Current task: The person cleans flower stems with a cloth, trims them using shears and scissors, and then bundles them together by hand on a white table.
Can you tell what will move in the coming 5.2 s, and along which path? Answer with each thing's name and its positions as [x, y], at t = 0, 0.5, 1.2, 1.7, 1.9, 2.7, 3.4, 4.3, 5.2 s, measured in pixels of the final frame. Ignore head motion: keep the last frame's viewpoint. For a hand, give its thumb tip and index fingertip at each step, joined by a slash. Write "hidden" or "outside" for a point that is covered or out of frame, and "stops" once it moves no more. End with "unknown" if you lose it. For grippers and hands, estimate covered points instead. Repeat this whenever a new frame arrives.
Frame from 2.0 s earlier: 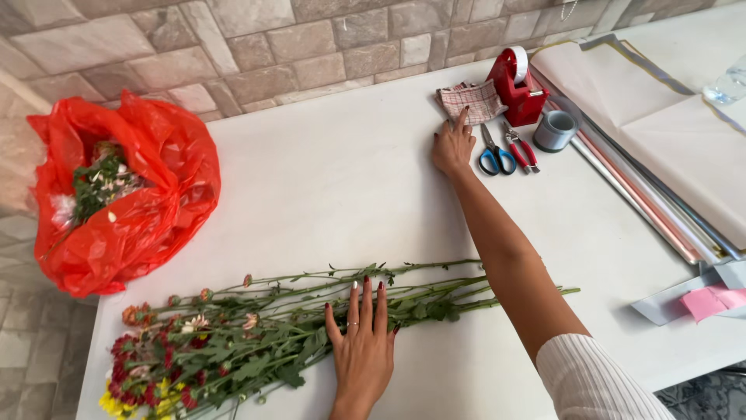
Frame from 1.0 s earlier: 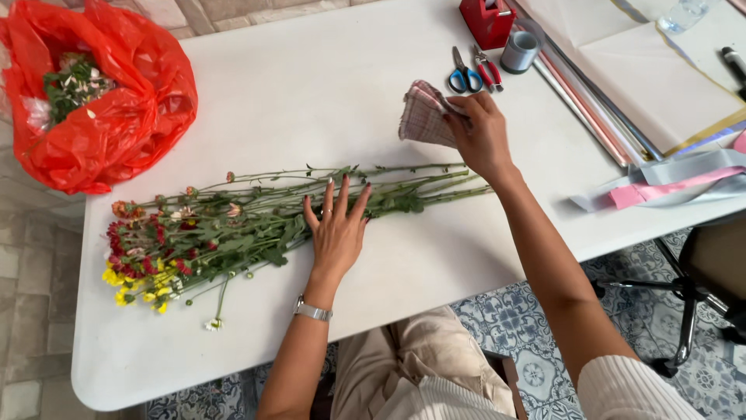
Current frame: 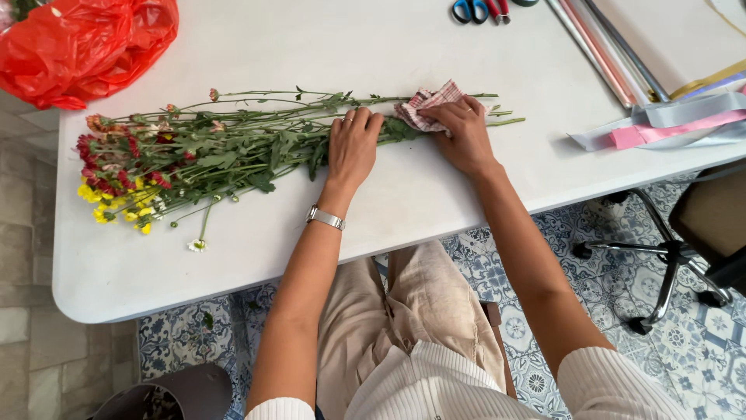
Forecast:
pink checkered cloth: [429, 107] [437, 109] [453, 106] [469, 112] [485, 93] [430, 88] [446, 72] [487, 52] [449, 133]
orange flower stem: [291, 100] [291, 100] [291, 100] [291, 100] [291, 100] [304, 118] [297, 114] [291, 109] [292, 101]
left hand: [374, 124]/[375, 126] [369, 134]/[372, 124] [369, 139]/[372, 128] [369, 143]/[375, 131] [372, 146]/[376, 132] [383, 111]/[383, 108] [382, 96]/[378, 100] [369, 86]/[370, 89] [411, 144]/[412, 131]
right hand: [434, 135]/[425, 116] [449, 133]/[431, 113] [470, 118]/[472, 104] [473, 133]/[472, 116] [489, 105]/[489, 92] [428, 114]/[422, 92] [455, 77]/[449, 72] [497, 62]/[495, 56] [463, 143]/[456, 125]

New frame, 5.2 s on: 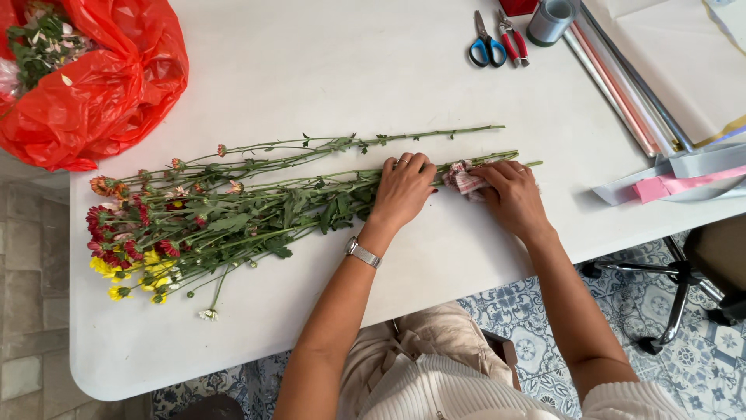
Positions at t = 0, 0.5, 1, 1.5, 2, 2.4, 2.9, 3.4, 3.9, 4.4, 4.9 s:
pink checkered cloth: [469, 178] [482, 162] [492, 154] [534, 173] [506, 151] [559, 74] [575, 83] [578, 103] stops
red-handled pruning shears: [513, 41] [513, 41] [513, 41] [513, 41] [513, 41] [513, 41] [513, 41] [513, 41] [507, 28] [510, 39] [347, 138]
left hand: [429, 187]/[430, 175] [428, 187]/[424, 182] [428, 187]/[422, 184] [429, 188]/[423, 185] [429, 187]/[422, 184] [429, 184]/[425, 179] [430, 183]/[425, 178] [427, 181]/[423, 178] [431, 178]/[425, 171] [433, 178]/[422, 173] [347, 134]/[336, 116]
right hand: [483, 187]/[476, 170] [497, 172]/[482, 160] [494, 165]/[486, 151] [534, 182]/[523, 176] [515, 162]/[502, 149] [568, 88]/[569, 69] [572, 108]/[571, 89] [521, 73]/[528, 46] [512, 62]/[513, 29] [519, 59]/[515, 49] [370, 160]/[365, 140]

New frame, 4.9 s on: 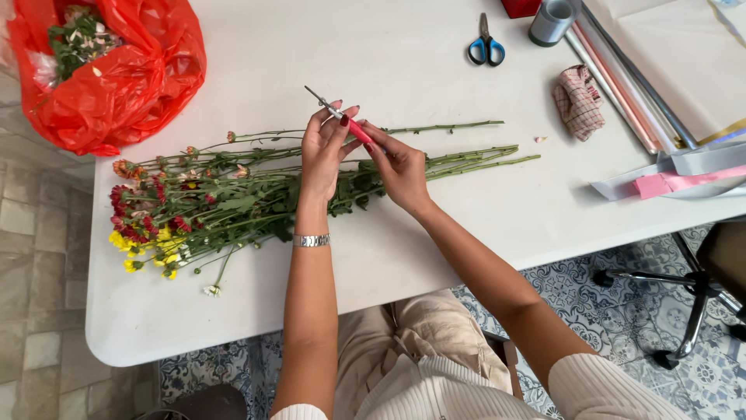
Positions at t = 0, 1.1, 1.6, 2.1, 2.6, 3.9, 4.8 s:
red-handled pruning shears: [349, 124] [333, 133] [327, 133] [327, 134] [339, 140] [415, 231] [409, 221]
left hand: [349, 119]/[340, 105] [339, 136]/[330, 116] [329, 135]/[323, 117] [323, 134]/[321, 117] [337, 140]/[334, 116] [293, 136]/[297, 105] [254, 140]/[258, 107]
right hand: [370, 144]/[365, 125] [363, 160]/[366, 138] [364, 160]/[363, 138] [372, 157]/[362, 139] [379, 153]/[367, 119] [428, 265]/[424, 202] [424, 253]/[416, 182]

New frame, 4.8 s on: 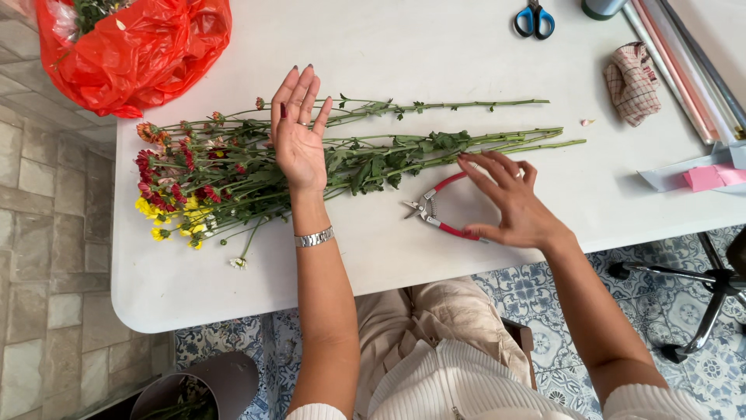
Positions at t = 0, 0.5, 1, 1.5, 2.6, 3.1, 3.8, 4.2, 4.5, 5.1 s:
blue-handled scissors: [534, 15] [534, 15] [534, 15] [534, 15] [534, 15] [534, 15] [532, 10] outside [506, 46] [467, 102]
orange flower stem: [344, 111] [344, 111] [339, 91] [359, 53] [339, 72] [330, 71] [310, 56] [300, 73] [301, 92] [329, 100]
left hand: [292, 111]/[297, 74] [247, 115]/[258, 78] [247, 116]/[259, 88] [297, 105]/[320, 111] [359, 99]/[352, 96] [349, 99]/[342, 96] [342, 98]/[335, 94] [340, 103]/[335, 98] [341, 103]/[335, 96] [347, 102]/[340, 96]
right hand: [459, 239]/[456, 164] [405, 115]/[401, 100] [405, 99]/[404, 93] [441, 82]/[434, 76] [416, 105]/[412, 100] [526, 38]/[526, 19] [531, 36]/[522, 32] [554, 1]/[558, 10] [532, 70]/[520, 80] [433, 137]/[445, 100]

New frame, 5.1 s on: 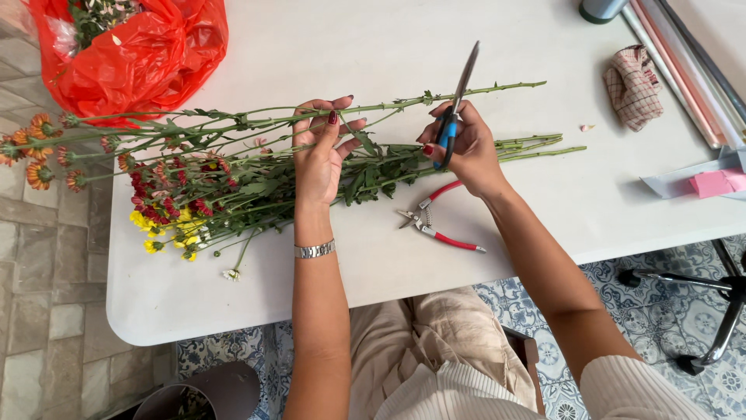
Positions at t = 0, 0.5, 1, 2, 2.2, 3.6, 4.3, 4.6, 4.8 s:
blue-handled scissors: [453, 112] [420, 138] [440, 131] [409, 156] [400, 153] [397, 146] [539, 80] [560, 88] [560, 92]
orange flower stem: [291, 119] [302, 118] [301, 122] [283, 133] [280, 134] [278, 141] [287, 119] [293, 120] [306, 107]
left hand: [334, 115]/[328, 109] [349, 117]/[341, 109] [357, 120]/[349, 112] [336, 117]/[341, 117] [335, 117]/[341, 117] [345, 120]/[352, 123] [291, 114]/[298, 113] [296, 116]/[299, 114] [287, 111]/[291, 103]
right hand: [421, 147]/[433, 111] [386, 160]/[402, 133] [396, 152]/[414, 130] [422, 170]/[421, 145] [419, 169]/[417, 146] [419, 155]/[417, 135] [513, 63]/[525, 70] [534, 70]/[557, 77] [531, 72]/[549, 73]

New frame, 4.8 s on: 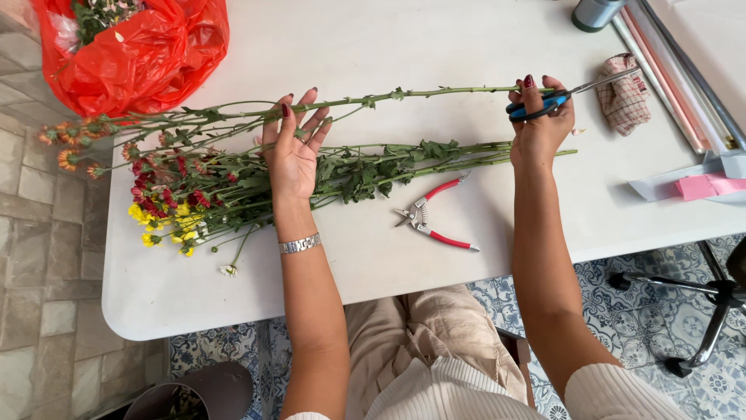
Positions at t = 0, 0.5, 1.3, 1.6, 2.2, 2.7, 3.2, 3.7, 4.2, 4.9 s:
blue-handled scissors: [559, 97] [543, 102] [434, 105] [405, 96] [407, 95] [414, 96] [432, 103] [434, 129] [435, 137] [439, 137]
orange flower stem: [309, 107] [321, 115] [324, 118] [316, 120] [317, 119] [316, 118] [316, 119] [303, 118] [297, 115] [293, 114]
left hand: [291, 110]/[295, 103] [355, 116]/[355, 97] [362, 119]/[362, 112] [362, 119]/[360, 112] [363, 118]/[362, 112] [366, 117]/[365, 113] [363, 118]/[361, 114] [363, 117]/[365, 114] stops
right hand: [530, 78]/[547, 79] [514, 86]/[529, 87] [420, 108]/[441, 91] [395, 111]/[403, 93] [392, 112]/[406, 99] [394, 109]/[407, 100] [423, 122]/[437, 78] [454, 147]/[451, 121] [445, 155]/[445, 134] [445, 158]/[450, 139]

